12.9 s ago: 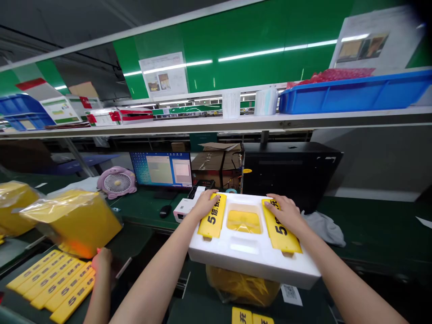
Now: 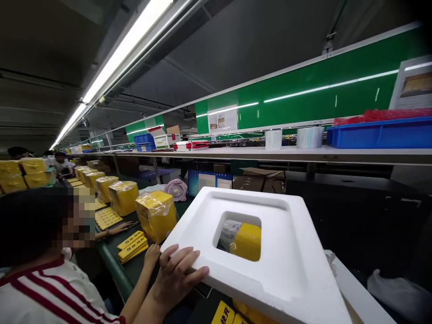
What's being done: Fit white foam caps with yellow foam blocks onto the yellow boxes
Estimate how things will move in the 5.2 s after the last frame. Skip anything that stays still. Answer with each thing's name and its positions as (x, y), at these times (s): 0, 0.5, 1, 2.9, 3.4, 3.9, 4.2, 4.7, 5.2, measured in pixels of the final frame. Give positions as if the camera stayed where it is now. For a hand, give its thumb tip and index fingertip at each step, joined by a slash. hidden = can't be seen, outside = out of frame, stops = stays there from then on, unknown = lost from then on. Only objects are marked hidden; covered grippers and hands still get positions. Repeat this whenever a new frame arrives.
white foam cap: (260, 248) (289, 250) (272, 239) (276, 246) stops
stack of yellow printed foam blocks: (223, 315) (223, 315) (223, 315) hidden (231, 317) (243, 198) (247, 213) (247, 214) (246, 221)
stack of yellow printed foam blocks: hidden hidden outside outside outside (336, 233) (313, 250) (313, 252) (318, 264)
left hand: (198, 264)/(202, 269) (216, 241)/(225, 238) (227, 217)/(230, 213) unknown

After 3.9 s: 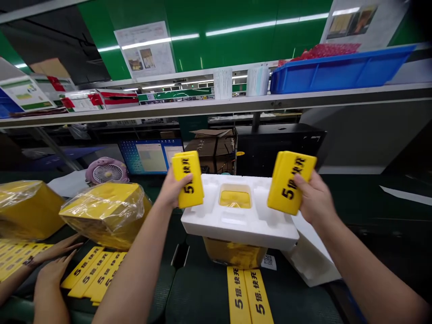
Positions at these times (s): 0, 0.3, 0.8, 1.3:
stack of yellow printed foam blocks: (188, 178) (201, 191) (203, 190) (202, 198)
stack of yellow printed foam blocks: (291, 182) (267, 200) (266, 201) (271, 211)
left hand: (193, 179)/(182, 168) (211, 189)/(202, 172) (213, 175)/(214, 176) (212, 178)/(212, 183)
right hand: (293, 176)/(297, 166) (265, 188)/(271, 179) (258, 182)/(260, 176) (267, 182)/(267, 189)

